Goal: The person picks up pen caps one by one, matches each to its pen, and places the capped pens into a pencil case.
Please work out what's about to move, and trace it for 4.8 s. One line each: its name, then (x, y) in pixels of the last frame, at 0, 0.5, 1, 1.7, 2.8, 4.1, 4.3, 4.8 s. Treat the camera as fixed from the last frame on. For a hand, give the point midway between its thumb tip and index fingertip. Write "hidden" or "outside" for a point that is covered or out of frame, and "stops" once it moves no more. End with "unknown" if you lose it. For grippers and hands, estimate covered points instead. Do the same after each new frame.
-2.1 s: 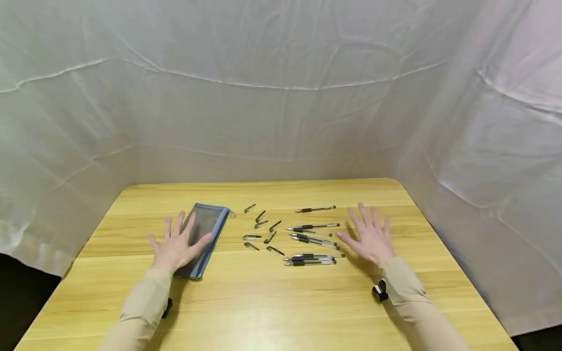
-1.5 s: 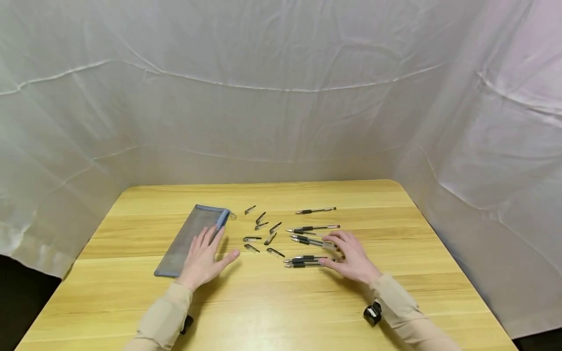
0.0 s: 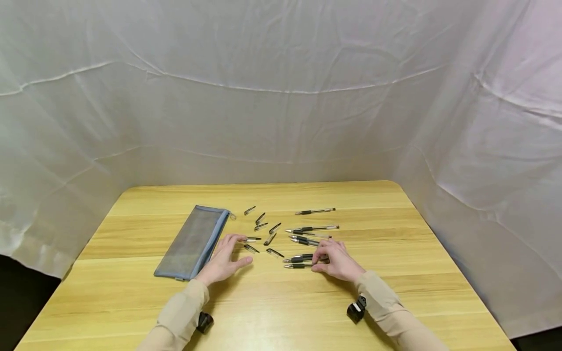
clear pen with black grip: (309, 266) (310, 267) (310, 267) (311, 262) (307, 255) (305, 258) (305, 258) (303, 262)
clear pen cap with black clip: (251, 248) (251, 248) (251, 248) (250, 251) (260, 255) (270, 258) (270, 258) (273, 262)
left hand: (251, 248) (255, 249) (255, 250) (253, 255) (265, 257) (271, 259) (272, 260) (274, 263)
right hand: (314, 268) (313, 268) (314, 268) (316, 266) (310, 256) (308, 260) stops

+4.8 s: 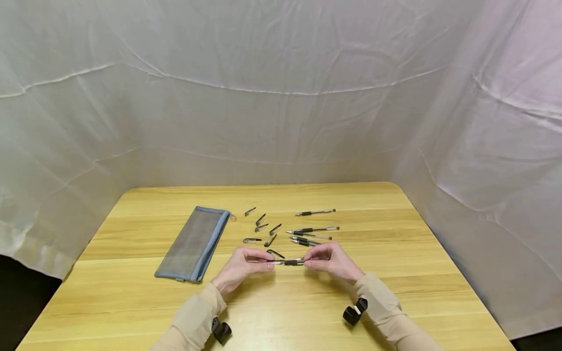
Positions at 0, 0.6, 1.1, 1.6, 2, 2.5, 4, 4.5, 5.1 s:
clear pen with black grip: (303, 262) (300, 265) (299, 266) (300, 266) (299, 267) (295, 267) (290, 278) stops
clear pen cap with black clip: (273, 262) (274, 265) (274, 266) (274, 266) (274, 267) (269, 267) (265, 277) stops
left hand: (275, 263) (276, 265) (276, 266) (276, 267) (276, 268) (270, 268) (269, 280) (257, 264) (257, 266)
right hand: (307, 263) (305, 266) (304, 267) (303, 268) (302, 269) (302, 269) (312, 279) (324, 265) (321, 263)

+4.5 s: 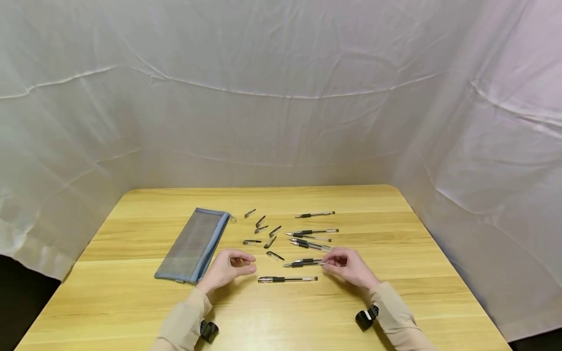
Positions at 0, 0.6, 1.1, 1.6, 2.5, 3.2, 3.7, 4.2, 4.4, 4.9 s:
clear pen with black grip: (309, 263) (309, 263) (309, 263) (309, 263) (309, 263) (311, 261) (314, 257) (320, 252) stops
left hand: (257, 265) (257, 267) (257, 267) (257, 268) (256, 268) (256, 268) (262, 260) (278, 254) stops

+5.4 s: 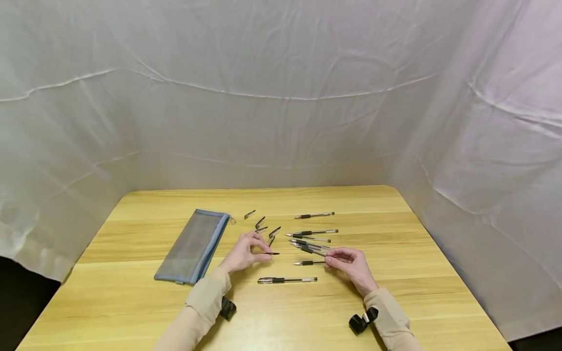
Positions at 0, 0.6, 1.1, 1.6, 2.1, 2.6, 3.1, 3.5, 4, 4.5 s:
clear pen with black grip: (320, 253) (308, 255) (305, 255) (304, 256) (303, 256) (302, 258) (300, 258) stops
clear pen cap with black clip: (270, 253) (254, 254) (263, 253) (269, 255) stops
left hand: (273, 256) (257, 255) (264, 256) (267, 257) (269, 258) stops
right hand: (328, 258) (317, 256) (313, 256) (312, 257) (312, 257) (310, 258) stops

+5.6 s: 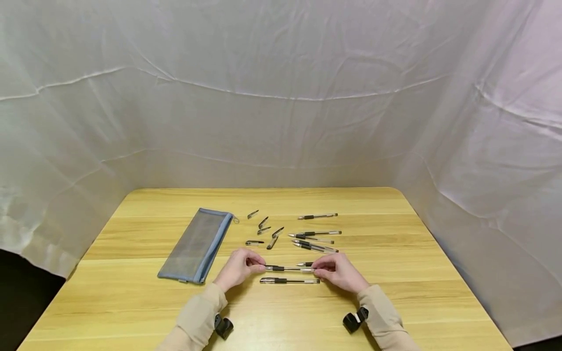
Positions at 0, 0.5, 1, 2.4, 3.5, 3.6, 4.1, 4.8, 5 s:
clear pen with black grip: (321, 264) (321, 264) (321, 264) (321, 264) (322, 263) (322, 262) (322, 255) stops
left hand: (268, 268) (268, 270) (268, 269) (260, 259) (259, 259) (259, 259) (262, 250) (274, 246) (276, 245)
right hand: (314, 272) (314, 274) (314, 274) (329, 262) (326, 264) (326, 263) (328, 258) (332, 255) (332, 255)

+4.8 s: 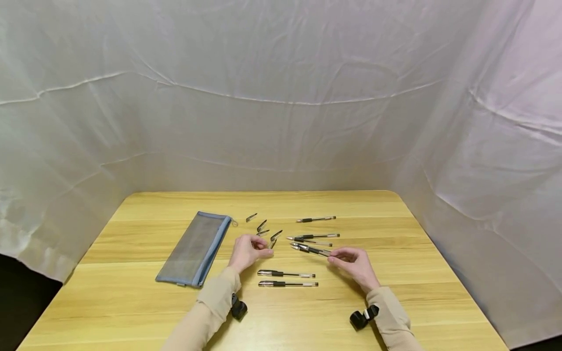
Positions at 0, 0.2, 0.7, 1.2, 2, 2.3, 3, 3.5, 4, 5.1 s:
clear pen with black grip: (322, 253) (323, 253) (323, 254) (323, 253) (324, 253) (323, 253) (315, 255) (309, 257) (306, 258) (303, 258)
right hand: (331, 258) (331, 257) (330, 257) (331, 257) (332, 257) (330, 257) (320, 258) (314, 259) (311, 259) (309, 261)

